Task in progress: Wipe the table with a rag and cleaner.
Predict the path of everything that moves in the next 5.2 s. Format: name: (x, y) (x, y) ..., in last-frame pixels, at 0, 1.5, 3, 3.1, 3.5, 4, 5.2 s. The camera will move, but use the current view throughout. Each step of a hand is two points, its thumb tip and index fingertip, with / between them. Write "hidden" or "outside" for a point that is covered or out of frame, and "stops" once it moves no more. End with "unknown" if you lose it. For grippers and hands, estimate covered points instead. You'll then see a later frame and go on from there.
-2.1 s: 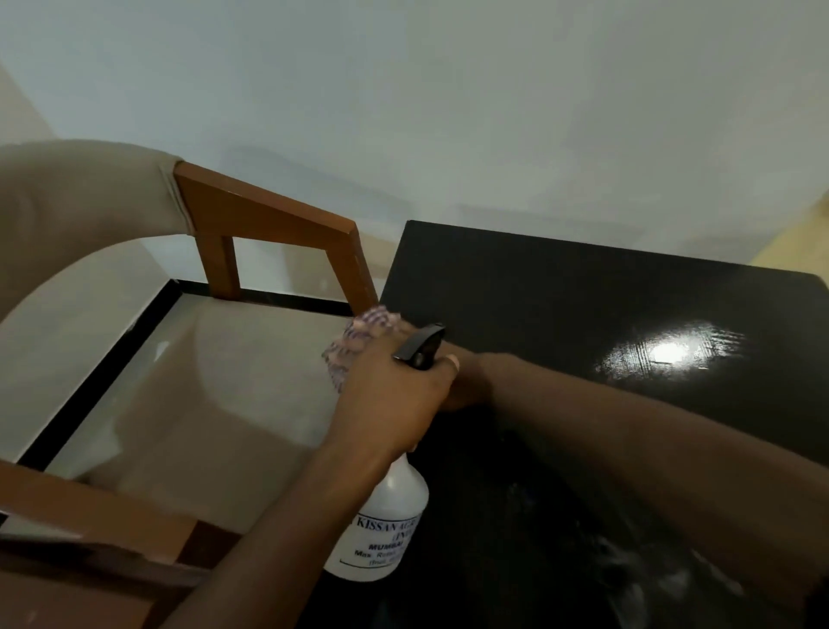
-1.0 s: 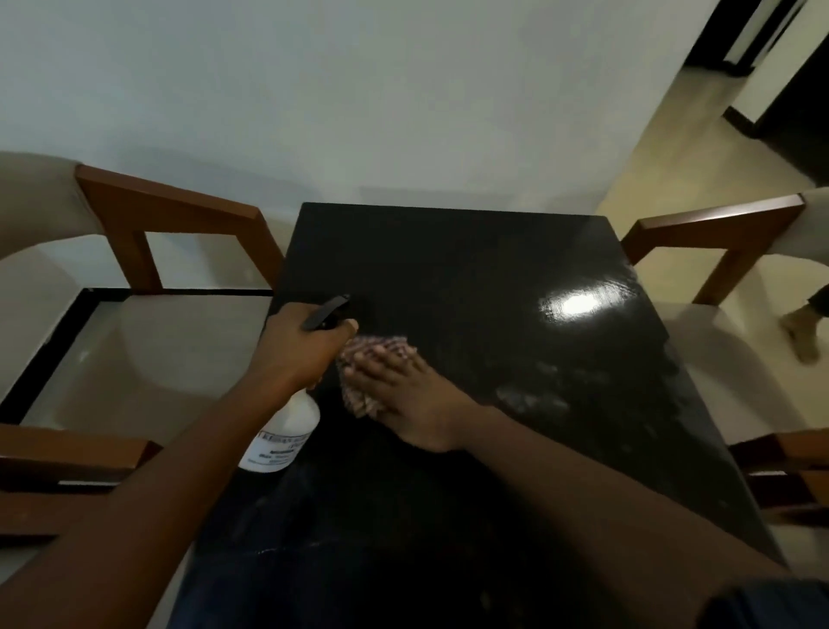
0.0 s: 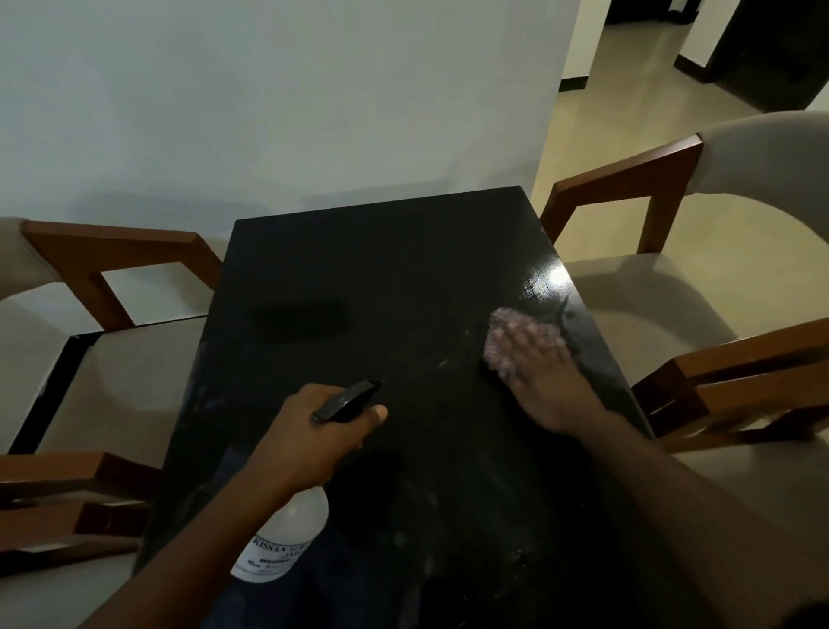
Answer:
white spray bottle with black nozzle: (301, 499) (259, 481) outside outside outside outside outside
purple checkered rag: (521, 340) (548, 327) (186, 383) (167, 434) (245, 421) (176, 595) (447, 440)
left hand: (381, 405)/(365, 428) (338, 389)/(319, 410) (102, 471)/(92, 498) (97, 477)/(83, 504) (90, 505)/(71, 537) (64, 564)/(44, 609) (195, 603)/outside
right hand: (507, 366)/(502, 328) (535, 353)/(527, 316) (179, 418)/(164, 387) (168, 482)/(144, 453) (258, 457)/(229, 423) outside/(159, 610) (437, 482)/(423, 432)

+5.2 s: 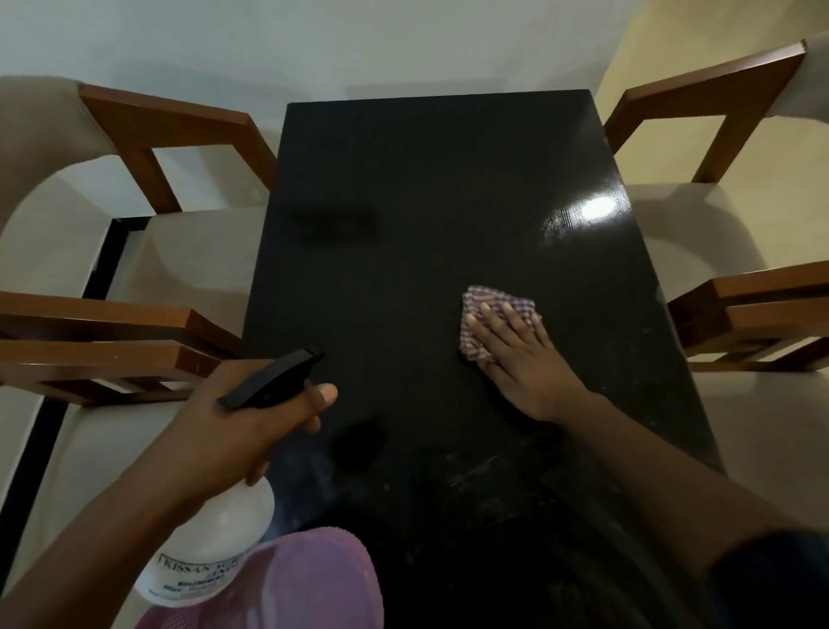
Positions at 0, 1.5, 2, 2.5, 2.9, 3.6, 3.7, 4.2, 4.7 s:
white spray bottle with black nozzle: (227, 503) (570, 558) (590, 605) outside outside outside outside outside outside
purple checkered rag: (495, 323) (653, 451) (642, 277) (698, 450) (542, 449) (636, 575) (550, 618) outside outside
left hand: (332, 384)/(319, 412) (669, 556)/(626, 575) unknown
right hand: (483, 355)/(474, 315) (646, 505)/(625, 448) (611, 305)/(606, 270) (692, 499)/(672, 444) (528, 500)/(507, 448) (603, 619)/(595, 548) outside/(510, 598) outside outside

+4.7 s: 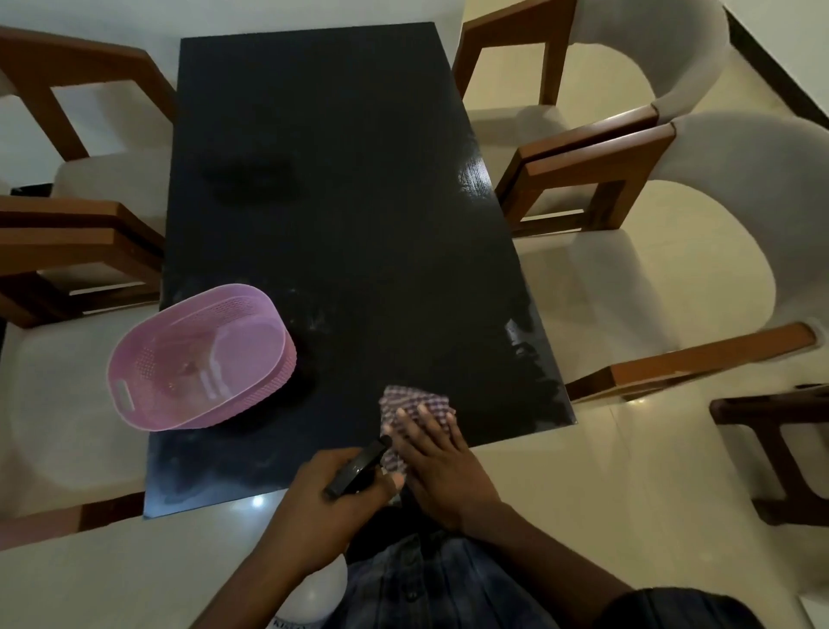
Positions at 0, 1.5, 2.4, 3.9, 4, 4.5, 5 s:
white spray bottle with black nozzle: (321, 564) (387, 445) (245, 421) (162, 383) stops
purple checkered rag: (414, 419) (474, 251) (461, 383) (233, 349) stops
pink plastic basket: (201, 358) (201, 358) (201, 358) (213, 357) (212, 358) (362, 312) (506, 321)
left hand: (399, 470)/(372, 496) (428, 362)/(408, 389) (242, 338)/(251, 346) (129, 411)/(120, 394) (124, 406)/(133, 392) (298, 349)/(290, 321) (470, 354)/(452, 333)
right hand: (407, 471)/(391, 425) (464, 283)/(458, 252) (468, 365)/(450, 369) (266, 319)/(267, 306) (267, 318)/(267, 305) (427, 282)/(422, 267) (572, 289)/(563, 284)

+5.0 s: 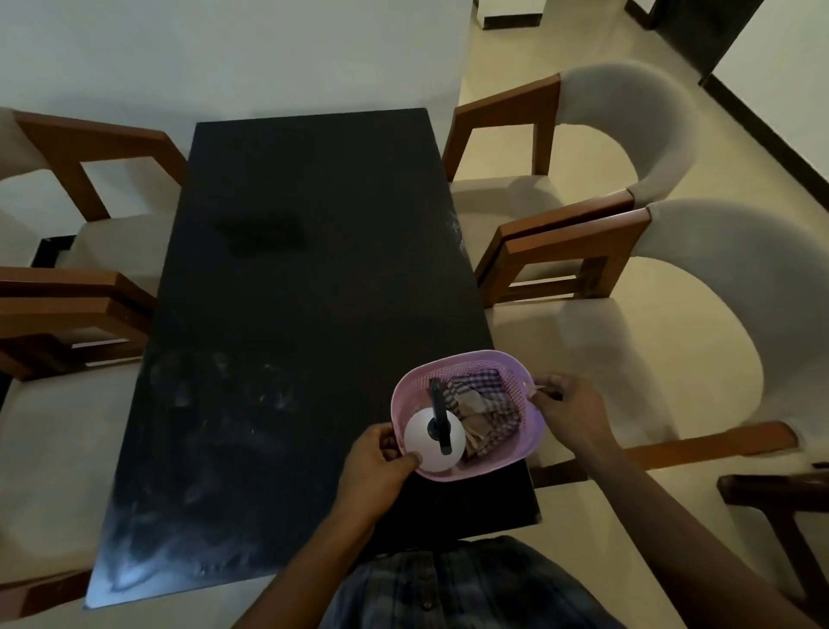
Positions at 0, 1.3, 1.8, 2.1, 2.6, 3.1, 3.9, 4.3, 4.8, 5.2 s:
white spray bottle with black nozzle: (437, 433) (404, 423) (189, 560) outside outside outside (74, 620) outside outside outside
purple checkered rag: (482, 411) (476, 394) (341, 412) (316, 372) (238, 498) (328, 352) (334, 377) (224, 324) (201, 533) (199, 318)
left hand: (419, 457)/(406, 430) (398, 384)/(370, 352) (198, 460)/(210, 474) (210, 523)/(183, 562) (171, 541)/(149, 570) (142, 523)/(123, 555) (131, 507)/(116, 540) (81, 520)/(75, 547) (89, 522)/(69, 554) (65, 564)/(57, 596)
right hand: (530, 389)/(520, 383) (475, 394)/(484, 395) (338, 386)/(330, 383) (311, 395)/(314, 367) (233, 541)/(212, 497) (304, 376)/(320, 339) (317, 404)/(331, 367) (206, 349)/(215, 318) (225, 554)/(176, 532) (185, 344)/(186, 315)

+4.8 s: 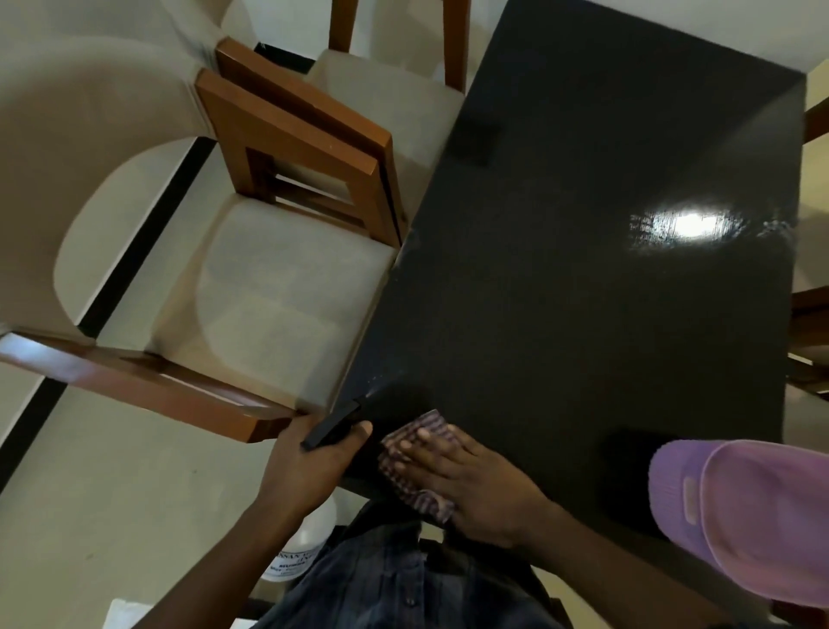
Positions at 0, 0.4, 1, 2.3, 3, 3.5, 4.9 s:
white spray bottle with black nozzle: (308, 516) (282, 550) (278, 579) (353, 590) outside outside outside
purple checkered rag: (418, 463) (472, 235) (329, 459) (521, 531) (419, 428) (405, 505) outside
left hand: (368, 422)/(350, 447) (343, 453)/(330, 480) (334, 482)/(329, 502) (432, 522)/(418, 547) (435, 565)/(417, 595) (361, 620)/(359, 628) outside
right hand: (441, 501)/(406, 455) (456, 258)/(462, 224) (341, 538)/(311, 492) (514, 572)/(512, 513) (407, 470)/(402, 413) (423, 541)/(388, 501) outside

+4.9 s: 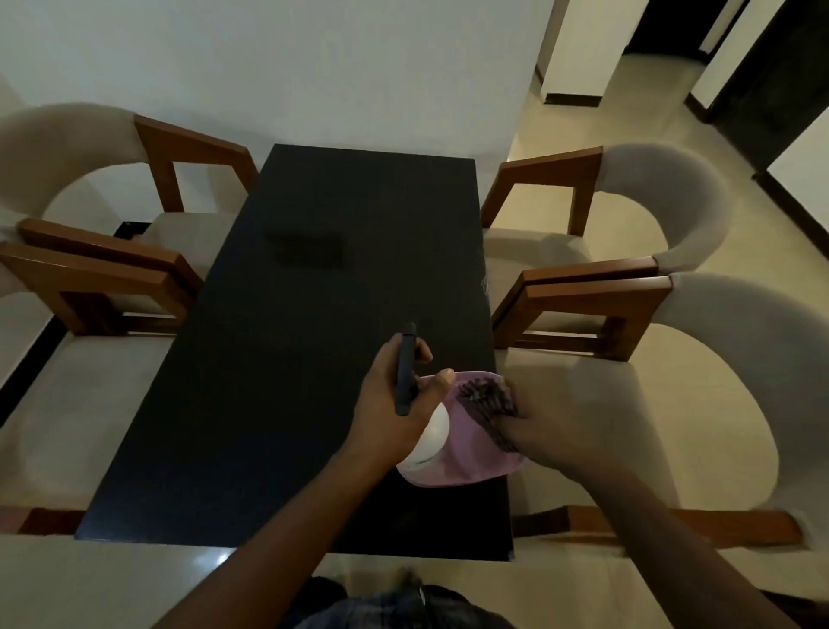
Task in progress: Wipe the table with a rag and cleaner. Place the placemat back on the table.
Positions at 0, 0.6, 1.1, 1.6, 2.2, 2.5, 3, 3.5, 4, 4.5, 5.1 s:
white spray bottle with black nozzle: (418, 421) (428, 433) (423, 440) stops
purple checkered rag: (487, 406) (468, 434) (470, 450) stops
white placemat with gold floral pattern: outside outside outside outside outside outside outside outside outside outside (196, 443)
left hand: (449, 375)/(433, 354) (450, 430)/(438, 383) (424, 460)/(397, 391) outside outside outside outside outside outside outside (34, 578)/(61, 534)
right hand: (491, 417)/(486, 387) (465, 457)/(461, 431) (439, 385)/(431, 361) outside outside outside outside outside outside outside (292, 499)/(293, 474)

